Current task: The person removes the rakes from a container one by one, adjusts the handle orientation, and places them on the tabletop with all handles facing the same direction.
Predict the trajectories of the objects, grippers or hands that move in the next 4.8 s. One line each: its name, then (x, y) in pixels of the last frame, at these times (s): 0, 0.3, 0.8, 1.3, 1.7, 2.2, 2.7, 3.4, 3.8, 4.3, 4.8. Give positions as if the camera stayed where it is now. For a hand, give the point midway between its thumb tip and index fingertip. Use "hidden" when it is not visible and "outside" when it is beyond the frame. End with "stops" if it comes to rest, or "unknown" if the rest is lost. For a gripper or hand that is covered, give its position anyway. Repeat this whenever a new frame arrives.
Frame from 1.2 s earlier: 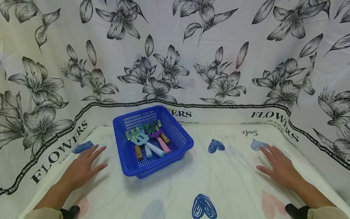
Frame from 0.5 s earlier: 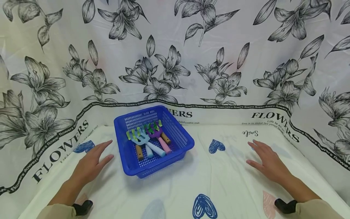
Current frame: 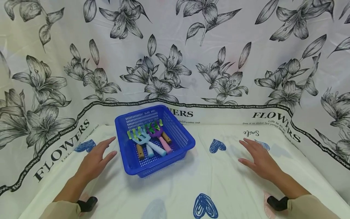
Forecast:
left hand: (111, 145) (112, 142) (114, 138) stops
right hand: (237, 151) (230, 150) (223, 151) (213, 149) (208, 146) (200, 145) (192, 141) (172, 133) (164, 132) (158, 137) (155, 143)

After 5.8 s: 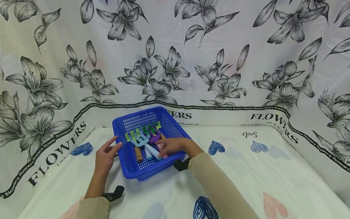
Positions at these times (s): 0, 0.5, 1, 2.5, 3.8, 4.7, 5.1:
purple rake with pink handle: (158, 144) (157, 139) (159, 138) (174, 141) (194, 124) (200, 136) (196, 139)
right hand: (152, 151) (154, 143) (156, 137) (179, 134) (204, 126) (200, 140) (196, 151)

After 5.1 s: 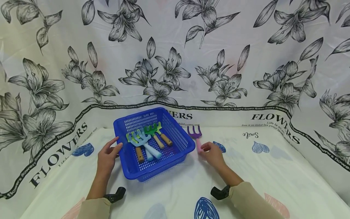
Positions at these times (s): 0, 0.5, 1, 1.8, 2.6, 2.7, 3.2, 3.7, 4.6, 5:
right hand: (197, 151) (196, 152) (195, 153) (198, 144) (186, 129) (183, 130) (168, 131) (156, 136) (145, 149) (145, 152)

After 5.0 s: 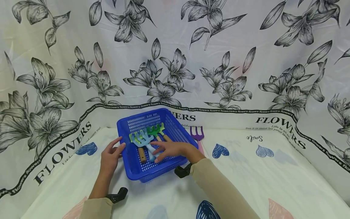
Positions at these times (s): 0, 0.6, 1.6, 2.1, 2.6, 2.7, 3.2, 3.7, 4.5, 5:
light blue rake: (149, 146) (150, 145) (153, 140) (159, 140) (168, 144) (170, 145) (183, 137) (187, 131) (197, 127) (207, 134)
right hand: (148, 153) (149, 148) (157, 141) (165, 132) (174, 133) (178, 133) (196, 129) (204, 126) (211, 128) (217, 134)

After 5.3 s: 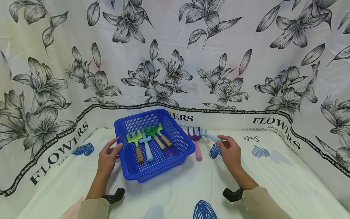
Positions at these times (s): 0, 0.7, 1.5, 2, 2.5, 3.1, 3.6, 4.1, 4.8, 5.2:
right hand: (215, 139) (214, 149) (211, 152) (211, 153) (210, 154) (210, 154) (206, 148) (197, 139) (179, 137) (168, 140)

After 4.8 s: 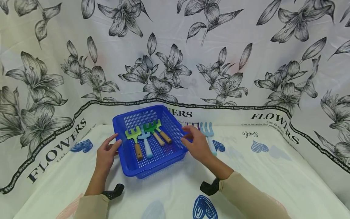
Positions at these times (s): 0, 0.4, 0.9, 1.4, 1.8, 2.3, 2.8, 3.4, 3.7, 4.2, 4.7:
dark green rake with wooden handle: (155, 133) (155, 133) (155, 133) (155, 133) (155, 133) (155, 133) (155, 133) (154, 134) (154, 137) (157, 144) (157, 144)
lime green rake with wooden handle: (161, 131) (161, 131) (161, 131) (161, 131) (161, 131) (161, 131) (160, 133) (160, 133) (161, 136) (163, 141) (163, 142)
right hand: (178, 133) (167, 136) (162, 136) (158, 138) (157, 142) (157, 142) (157, 142) (157, 145) (156, 147) (156, 148) (155, 151)

